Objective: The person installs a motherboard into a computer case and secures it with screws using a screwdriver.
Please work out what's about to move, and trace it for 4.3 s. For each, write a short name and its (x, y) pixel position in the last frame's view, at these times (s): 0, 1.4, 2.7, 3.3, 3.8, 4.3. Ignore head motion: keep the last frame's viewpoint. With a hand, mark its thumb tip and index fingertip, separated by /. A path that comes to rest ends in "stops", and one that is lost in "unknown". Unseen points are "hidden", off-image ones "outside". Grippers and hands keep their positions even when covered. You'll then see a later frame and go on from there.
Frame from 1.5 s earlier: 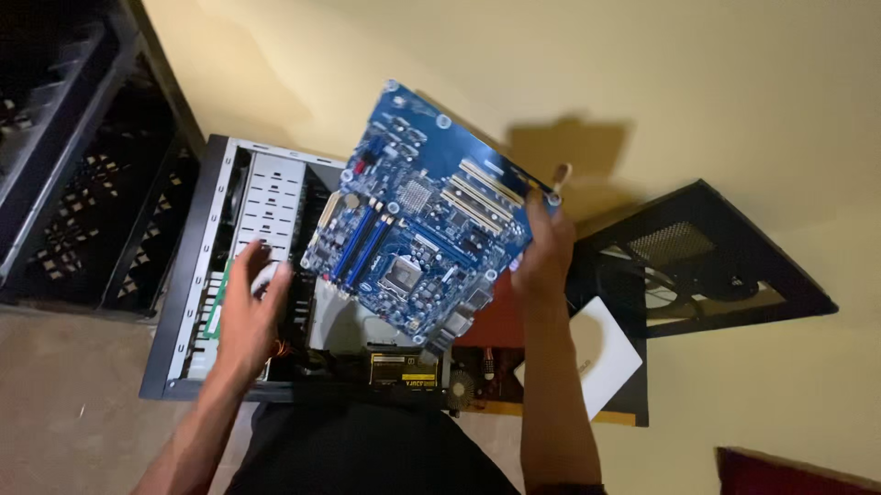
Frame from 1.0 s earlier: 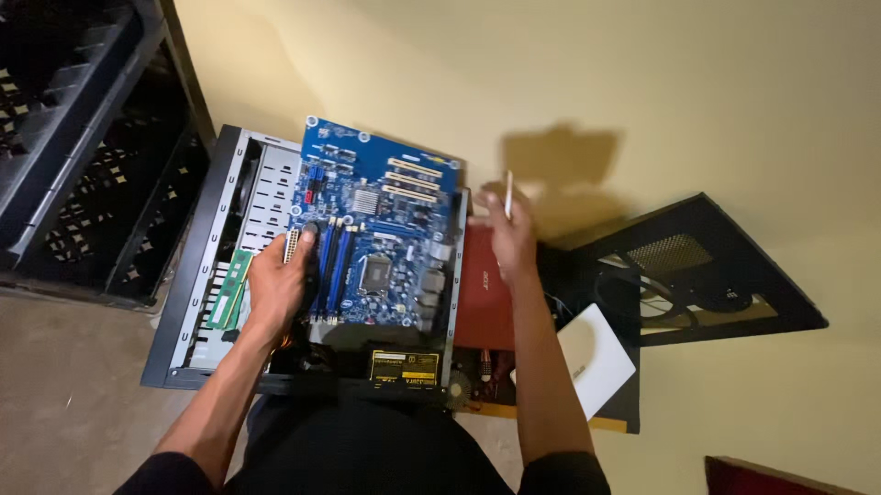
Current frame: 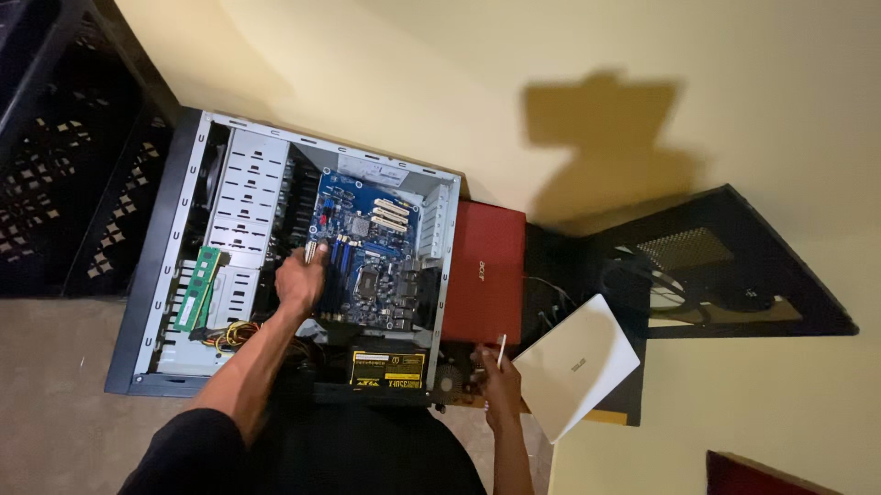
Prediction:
white and yellow toothbrush: (501, 352) (349, 342) (385, 262) (398, 251) (402, 241) (459, 290)
left hand: (322, 244)/(314, 263) (318, 266)/(309, 255) (317, 268)/(306, 248) (311, 282)/(301, 253) (310, 285)/(298, 251) (327, 287)/(307, 252)
right hand: (486, 349)/(479, 345) (339, 351)/(337, 345) (400, 276)/(395, 266) (415, 255)/(419, 254) (420, 260)/(422, 258) (442, 288)/(452, 290)

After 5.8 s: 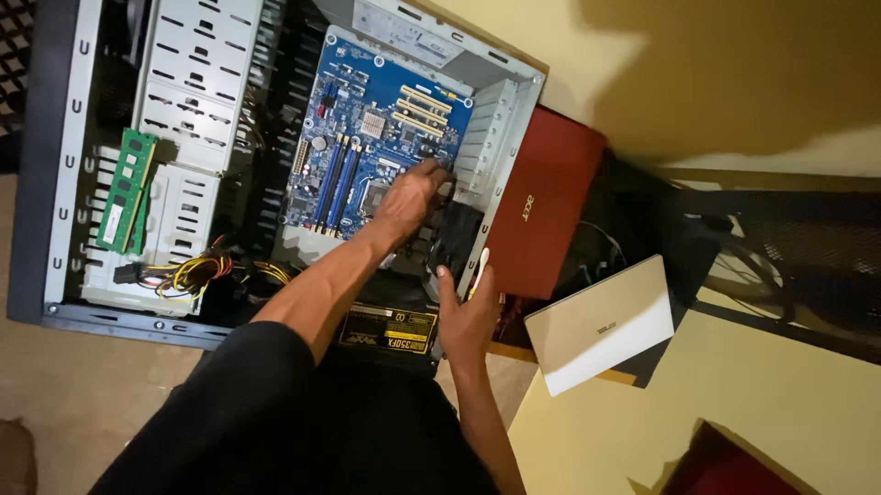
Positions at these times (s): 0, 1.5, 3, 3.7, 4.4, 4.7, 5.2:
white and yellow toothbrush: (479, 274) (370, 247) (421, 156) (411, 159) (410, 160) (401, 117) (404, 87)
left hand: (437, 196)/(441, 188) (312, 205)/(288, 172) (317, 194)/(303, 164) (316, 196)/(298, 168) (324, 200)/(303, 170) (322, 202)/(302, 177) (316, 200)/(302, 172)
right hand: (439, 261)/(491, 254) (389, 271)/(388, 261) (435, 181)/(438, 183) (429, 183)/(430, 193) (423, 182)/(425, 185) (407, 145)/(408, 131) (399, 130)/(408, 86)

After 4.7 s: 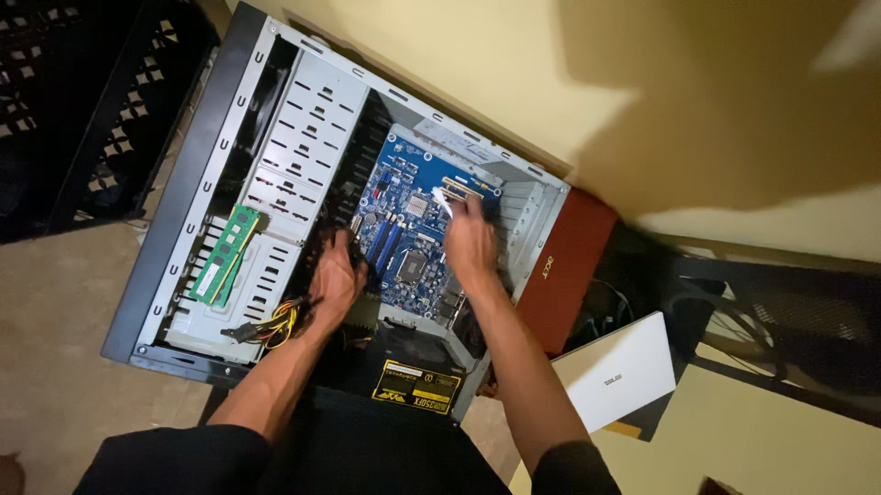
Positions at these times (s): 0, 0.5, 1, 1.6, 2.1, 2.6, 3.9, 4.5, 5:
white and yellow toothbrush: (445, 203) (450, 179) (447, 167) (463, 187) (463, 180) (459, 177) (424, 176) (426, 179) (430, 178)
left hand: (362, 265)/(348, 242) (361, 265)/(352, 239) (364, 263)/(345, 237) (370, 247)/(349, 221) (366, 260)/(352, 236) (367, 253)/(357, 223) (368, 245)/(360, 215) (359, 262)/(351, 233) (384, 238)/(394, 216)
right hand: (447, 227)/(449, 215) (441, 213)/(453, 179) (439, 204)/(450, 167) (453, 221)/(466, 178) (450, 215)/(471, 182) (444, 212)/(466, 180) (432, 204)/(436, 154) stops

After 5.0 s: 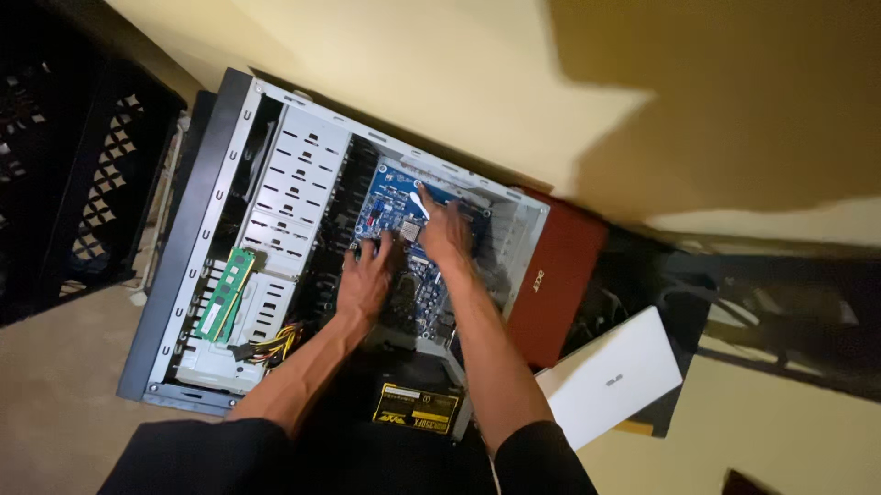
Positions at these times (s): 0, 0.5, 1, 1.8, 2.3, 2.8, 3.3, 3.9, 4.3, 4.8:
white and yellow toothbrush: (420, 206) (414, 400) (522, 411) (506, 441) (565, 414) (563, 393) (556, 397) (560, 397) (565, 411) (565, 411)
red-handled screwdriver: hidden hidden hidden hidden hidden (527, 385) (527, 385) (529, 387) (541, 394) (560, 373)
left hand: (379, 266)/(387, 245) (367, 275)/(398, 241) (367, 271)/(393, 243) (371, 282)/(395, 249) (380, 293)/(421, 256) (392, 301)/(425, 260) (390, 303)/(422, 261) (390, 303)/(426, 263) (397, 301)/(425, 262) (387, 298)/(422, 262)
right hand: (427, 228)/(420, 187) (401, 407)/(401, 408) (506, 412)/(507, 399) (489, 453)/(492, 437) (540, 412)/(551, 407) (532, 394)/(536, 387) (518, 396)/(537, 394) (536, 397)/(543, 385) (545, 399)/(554, 391) (554, 378)/(564, 373)

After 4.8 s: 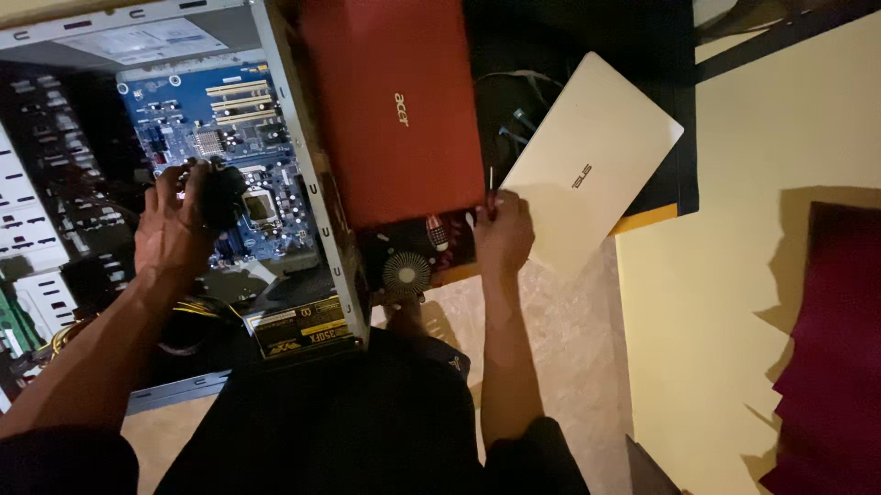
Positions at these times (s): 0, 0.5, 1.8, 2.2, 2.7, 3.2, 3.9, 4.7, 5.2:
stars-and-stripes screwdriver: (435, 230) (435, 230) (435, 230) (435, 230) (435, 230) (435, 230) (442, 221) (481, 275) (224, 405)
left hand: (206, 225)/(205, 165) (203, 229)/(205, 167) (313, 327)/(310, 304) (256, 341)/(245, 329) (243, 361)/(235, 349) (314, 338)/(321, 346) (248, 358)/(253, 348) (186, 346)/(183, 347) (79, 406)/(80, 390)
right hand: (485, 211)/(495, 198) (424, 254)/(420, 239) (320, 312)/(318, 314) (421, 243)/(424, 237) (412, 223)/(415, 239) (312, 379)/(311, 345) (437, 239)/(448, 220) (498, 311)/(491, 280) (240, 477)/(157, 451)

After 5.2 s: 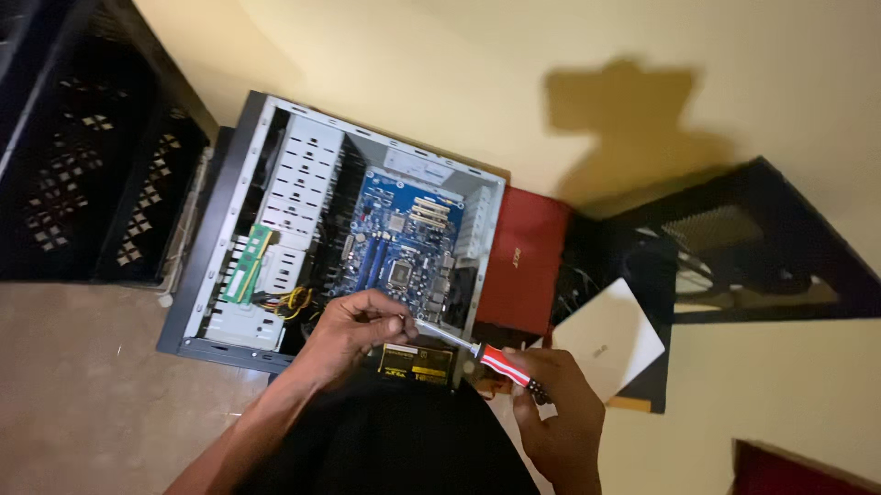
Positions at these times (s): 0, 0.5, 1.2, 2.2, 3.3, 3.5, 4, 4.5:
stars-and-stripes screwdriver: (493, 357) (458, 352) (450, 277) (417, 179) (412, 178) (403, 177) (394, 175) (404, 175)
left hand: (400, 328)/(404, 320) (378, 322)/(381, 309) (383, 261)/(384, 272) (395, 242)/(387, 220) (396, 242)/(391, 221) (405, 249)/(395, 225) (404, 245)/(394, 224) (405, 241)/(394, 223)
right hand: (525, 387)/(507, 352) (487, 378)/(474, 348) (463, 292)/(464, 278) (420, 189)/(420, 173) (413, 184)/(413, 171) (407, 183)/(408, 175) (398, 186)/(395, 172) (404, 182)/(411, 168)

